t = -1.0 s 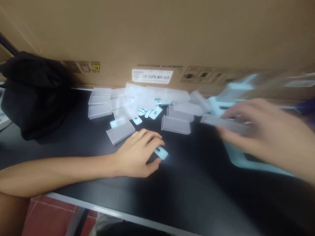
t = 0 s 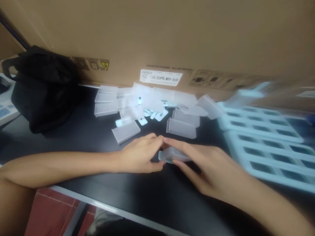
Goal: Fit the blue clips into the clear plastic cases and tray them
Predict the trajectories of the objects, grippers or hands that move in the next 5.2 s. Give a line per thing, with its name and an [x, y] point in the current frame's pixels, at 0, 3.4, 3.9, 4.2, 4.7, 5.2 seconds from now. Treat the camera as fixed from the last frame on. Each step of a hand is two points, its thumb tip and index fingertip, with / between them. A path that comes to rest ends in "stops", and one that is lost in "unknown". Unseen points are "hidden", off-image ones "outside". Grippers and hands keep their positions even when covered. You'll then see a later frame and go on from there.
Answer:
clear plastic case: [174, 155] [154, 150] [225, 120] [248, 111] [273, 100] [279, 100]
blue slotted clip: [162, 155] [153, 141] [233, 110] [253, 101] [273, 94] [279, 93]
left hand: [162, 162]/[162, 150] [153, 162]/[152, 136] [160, 161]/[182, 156] [161, 170]/[175, 172] [156, 175]/[181, 191] [159, 208]/[181, 192]

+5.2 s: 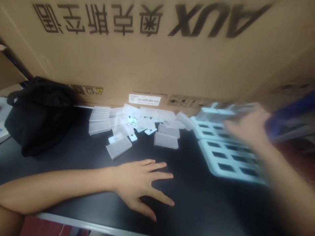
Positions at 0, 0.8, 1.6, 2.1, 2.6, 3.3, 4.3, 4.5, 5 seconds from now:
clear plastic case: [230, 117] [224, 119] stops
clear plastic case: [166, 141] [161, 143] [164, 146] [171, 149] [177, 149] [171, 156] [162, 161] [164, 162] [153, 180]
blue slotted clip: [150, 130] hidden [156, 152] [153, 160] [157, 165] [157, 163] [154, 161] [152, 163] [156, 174]
left hand: [154, 222]/[172, 202] [152, 159]/[150, 145] [152, 160]/[150, 159] [154, 165]/[154, 155] [151, 163]/[156, 158] [151, 168]/[152, 158] [152, 167]/[151, 159] [150, 171]/[150, 163] [148, 184]/[145, 179]
right hand: [222, 118]/[251, 103] [158, 147]/[156, 140] [160, 150]/[155, 133] [170, 157]/[164, 141] [174, 153]/[173, 145] [171, 160]/[168, 145] [163, 166]/[154, 149] [186, 181]/[163, 146] [143, 131]/[144, 119]

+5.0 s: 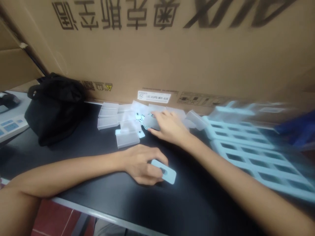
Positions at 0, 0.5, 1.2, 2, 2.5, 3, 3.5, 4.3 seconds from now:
clear plastic case: [160, 176] [171, 169] [173, 166] [173, 165] [175, 165] [175, 166] [177, 167] [180, 161]
blue slotted clip: [163, 171] [174, 164] [176, 161] [177, 159] [177, 160] [177, 161] [178, 161] [178, 156]
clear plastic case: [153, 121] [169, 108] [175, 111] stops
thin blue plastic stick: hidden hidden hidden [162, 134] [162, 136] [162, 137] [175, 139] [185, 154]
left hand: [155, 180]/[152, 175] [161, 169]/[169, 169] [162, 168]/[172, 164] [161, 167]/[173, 162] [163, 168]/[173, 164] [161, 168]/[174, 164] [162, 168]/[175, 166] [162, 168]/[179, 165]
right hand: [150, 127]/[151, 115] [167, 111]/[170, 104] [145, 126]/[147, 125] [165, 139]/[164, 134] [165, 152]/[157, 138] [170, 145]/[166, 141] [182, 144]/[175, 141] [184, 157]/[175, 149]

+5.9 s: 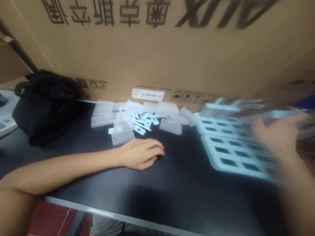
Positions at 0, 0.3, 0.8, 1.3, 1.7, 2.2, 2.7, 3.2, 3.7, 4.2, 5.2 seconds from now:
clear plastic case: [279, 122] [257, 118] [246, 116] stops
blue slotted clip: [280, 114] [259, 111] [247, 111] stops
thin blue plastic stick: [293, 111] [267, 108] [255, 107] hidden hidden hidden hidden hidden hidden hidden hidden
clear plastic case: [171, 127] [171, 127] [171, 127] [171, 127] [174, 133] [178, 144] [183, 148] [170, 150] [166, 149] [166, 150] [159, 155]
blue slotted clip: hidden hidden hidden hidden [150, 143] [156, 147] [162, 149] [159, 151] [158, 153] [157, 149] [162, 149]
left hand: [155, 158]/[162, 154] [155, 158]/[159, 156] [155, 158]/[157, 157] [151, 152]/[151, 145] [155, 160]/[156, 160] [153, 156]/[153, 154] [155, 153]/[155, 148] [156, 154]/[155, 148] [156, 156]/[151, 151] [156, 154]/[157, 143] [160, 159]/[163, 150]
right hand: [244, 115]/[283, 108] [233, 115]/[265, 111] [224, 117]/[250, 113] [237, 110]/[245, 96] [177, 139]/[172, 133] [179, 144]/[174, 133] [183, 145]/[176, 134] [167, 150]/[164, 141] [164, 151]/[165, 145] [162, 152]/[161, 148] [165, 127]/[163, 127]

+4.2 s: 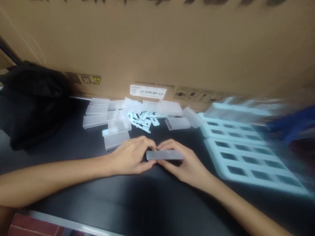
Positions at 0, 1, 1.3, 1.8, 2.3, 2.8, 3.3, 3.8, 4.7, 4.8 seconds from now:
clear plastic case: [165, 155] [157, 162] [159, 160] [157, 156] [162, 152] [269, 116] [279, 126] [269, 125] [256, 124] [255, 125]
blue slotted clip: [155, 155] [161, 160] [163, 160] [160, 159] [162, 153] [278, 108] [286, 120] [278, 119] [265, 117] [264, 119]
thin blue plastic stick: hidden [160, 121] [185, 147] [172, 147] [166, 144] [295, 102] [298, 115] [288, 115] [275, 112] [273, 114]
left hand: [154, 161]/[155, 150] [158, 169]/[163, 160] [151, 166]/[161, 145] [153, 165]/[157, 150] [154, 160]/[148, 154] [156, 162]/[157, 156] [153, 161]/[154, 160] stops
right hand: [161, 159]/[160, 155] [165, 130]/[163, 130] [179, 147]/[178, 149] [164, 153]/[159, 152] [150, 155]/[160, 138] [243, 104]/[264, 100] [259, 120]/[282, 114] [254, 118]/[280, 113] [237, 123]/[266, 117] [238, 123]/[265, 117]

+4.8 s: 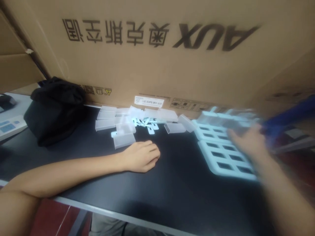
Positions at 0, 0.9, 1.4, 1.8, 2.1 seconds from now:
clear plastic case: [175, 128] [175, 128] [173, 128] [179, 139] [183, 144]
blue slotted clip: [151, 130] [151, 130] [152, 133] [165, 162] [168, 163]
left hand: [156, 159]/[155, 158] [154, 157]/[154, 154] [155, 156]/[154, 145] [157, 161]/[155, 155] [160, 167]/[165, 160]

